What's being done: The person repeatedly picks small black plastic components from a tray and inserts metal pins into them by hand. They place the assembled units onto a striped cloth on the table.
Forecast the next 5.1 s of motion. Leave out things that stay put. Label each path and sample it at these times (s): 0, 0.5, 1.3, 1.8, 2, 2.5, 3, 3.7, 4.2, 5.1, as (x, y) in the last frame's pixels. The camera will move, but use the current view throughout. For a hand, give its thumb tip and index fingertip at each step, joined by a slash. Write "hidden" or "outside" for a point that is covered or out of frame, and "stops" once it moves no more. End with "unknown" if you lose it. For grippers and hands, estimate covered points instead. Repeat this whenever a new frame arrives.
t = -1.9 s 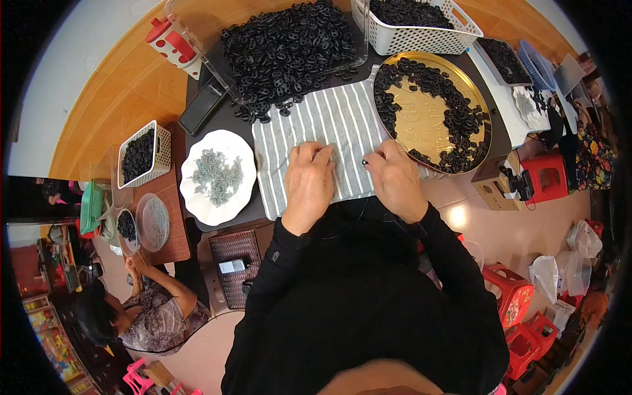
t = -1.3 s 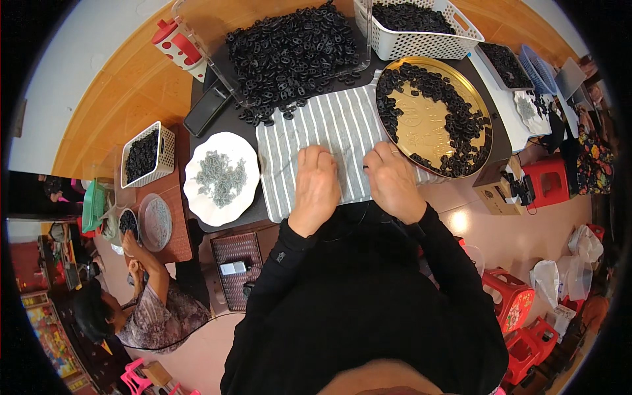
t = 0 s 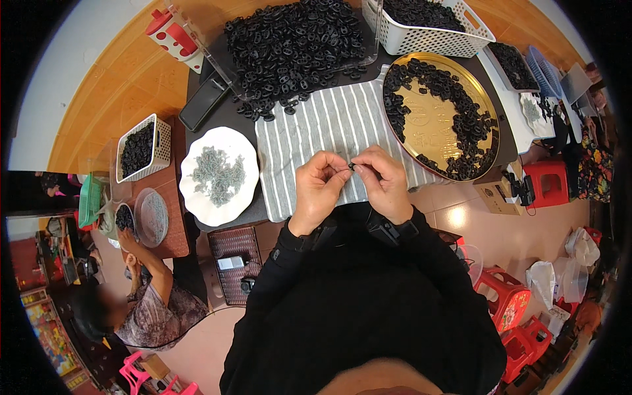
black oval plastic shell: hidden hidden hidden hidden hidden hidden (418, 158) (364, 153) (352, 155) (348, 158)
left hand: (347, 172)/(344, 166) (347, 175)/(345, 168) (341, 163)/(342, 161) (344, 169)/(347, 172) (340, 169)/(345, 171) (341, 167)/(344, 157) stops
right hand: (361, 166)/(357, 161) (359, 172)/(353, 169) (350, 166)/(349, 161) (361, 170)/(358, 165) (356, 172)/(356, 169) (429, 151)/(429, 143) (426, 162)/(421, 154) (371, 157)/(364, 148) (359, 157)/(353, 149) (357, 159)/(352, 154)

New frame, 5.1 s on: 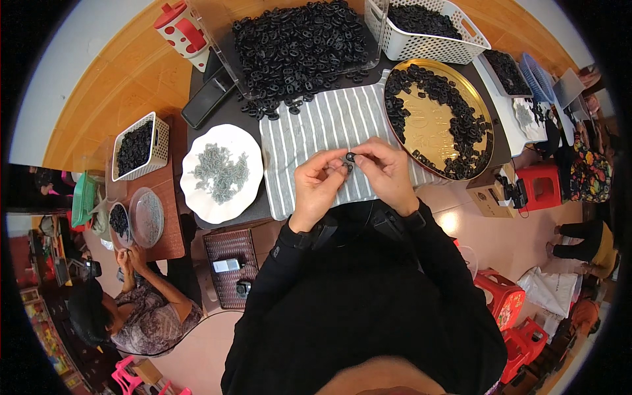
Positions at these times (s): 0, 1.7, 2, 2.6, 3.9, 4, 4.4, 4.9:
right hand: (360, 158)/(355, 153) (354, 168)/(349, 152) (352, 170)/(351, 155) (355, 167)/(350, 156) (418, 132)/(409, 122) (431, 132)/(425, 123) (434, 119)/(433, 114) (421, 119)/(421, 113)

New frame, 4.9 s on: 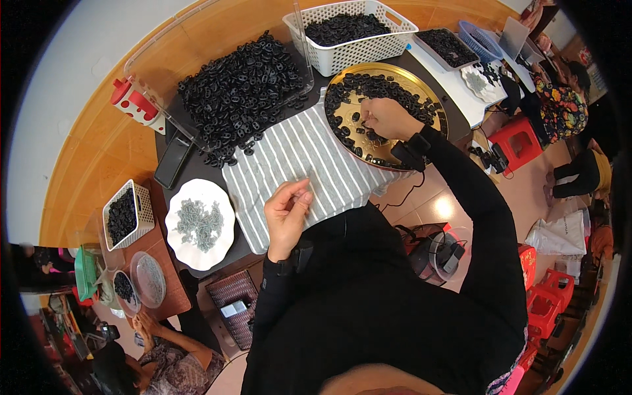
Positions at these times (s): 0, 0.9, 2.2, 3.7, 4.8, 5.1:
left hand: (310, 195)/(309, 181) (308, 194)/(308, 182) (291, 181)/(292, 182) (302, 185)/(300, 173) (309, 188)/(299, 169) (302, 186)/(299, 179)
right hand: (370, 123)/(368, 117) (360, 139)/(357, 132) (359, 140)/(359, 132) (313, 177)/(310, 171) (313, 177)/(310, 173) (309, 182)/(306, 175)

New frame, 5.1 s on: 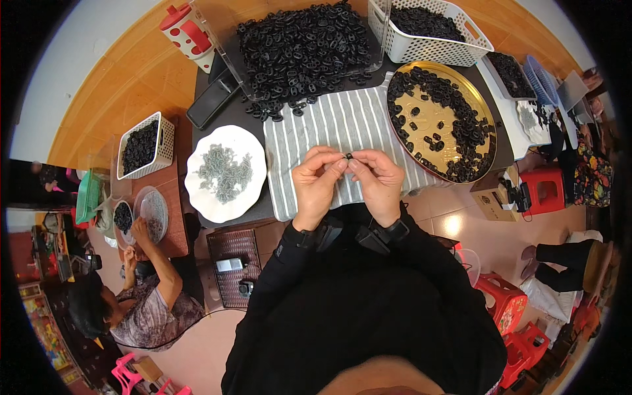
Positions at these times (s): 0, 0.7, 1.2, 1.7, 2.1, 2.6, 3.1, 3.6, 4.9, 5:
black oval plastic shell: hidden (381, 167) (380, 158) (357, 158) (355, 159) (353, 162) stops
small black plastic insert: (349, 156) (345, 158) (349, 161) (359, 171) (357, 170) (355, 168) (355, 168) hidden hidden hidden
left hand: (345, 163)/(344, 155) (341, 162)/(337, 148) (343, 165)/(341, 147) (353, 176)/(355, 150) (353, 174)/(355, 154) (348, 172)/(353, 155) stops
right hand: (354, 161)/(352, 153) (388, 169)/(387, 162) (390, 162)/(383, 155) (363, 157)/(358, 153) (362, 159)/(358, 155) (360, 163)/(359, 159) (360, 163)/(359, 160) (359, 171)/(356, 157) stops

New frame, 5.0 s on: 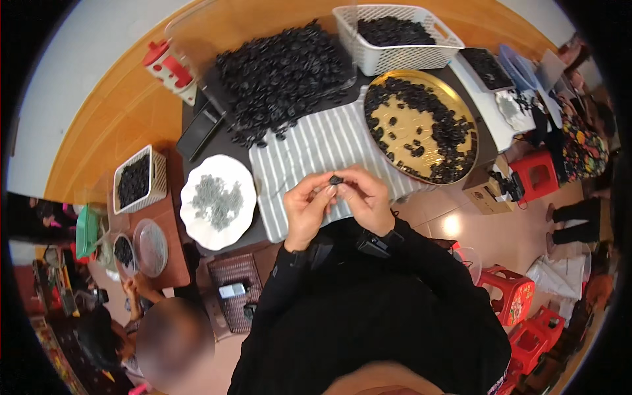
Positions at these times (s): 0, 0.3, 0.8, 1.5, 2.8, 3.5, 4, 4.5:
small black plastic insert: hidden hidden hidden hidden hidden hidden (324, 188) (358, 185)
left hand: (333, 190)/(332, 172) (337, 191)/(337, 171) (339, 192)/(342, 176) (338, 192)/(341, 177) (338, 192)/(341, 178) (339, 192)/(343, 177) (320, 189)/(322, 180) (326, 178)/(325, 167)
right hand: (342, 187)/(337, 176) (382, 155)/(374, 144) (429, 130)/(430, 121) (415, 125)/(410, 116) (369, 203)/(366, 197) (406, 139)/(407, 131) (336, 189)/(330, 183) (367, 191)/(367, 182)

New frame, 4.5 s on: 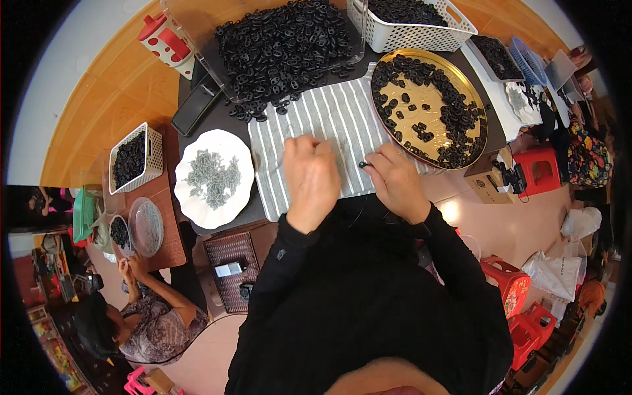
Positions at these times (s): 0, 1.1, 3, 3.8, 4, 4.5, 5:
small black plastic insert: (362, 164) (362, 159) (356, 144) (327, 168) (306, 182) (297, 187) (326, 173)
thin metal pin: hidden (339, 153) hidden (321, 170) (300, 184) (291, 190) (320, 175)
left hand: (329, 155)/(328, 143) (336, 159)/(339, 150) (332, 158)/(329, 144) (323, 172)/(316, 152) (302, 187)/(292, 167) (292, 194)/(281, 176) (321, 178)/(314, 160)
right hand: (372, 170)/(372, 161) (372, 170)/(374, 166) (359, 155)/(362, 147) (356, 155)/(351, 150) (337, 162)/(331, 156) (306, 183)/(303, 178) (379, 160)/(372, 154)

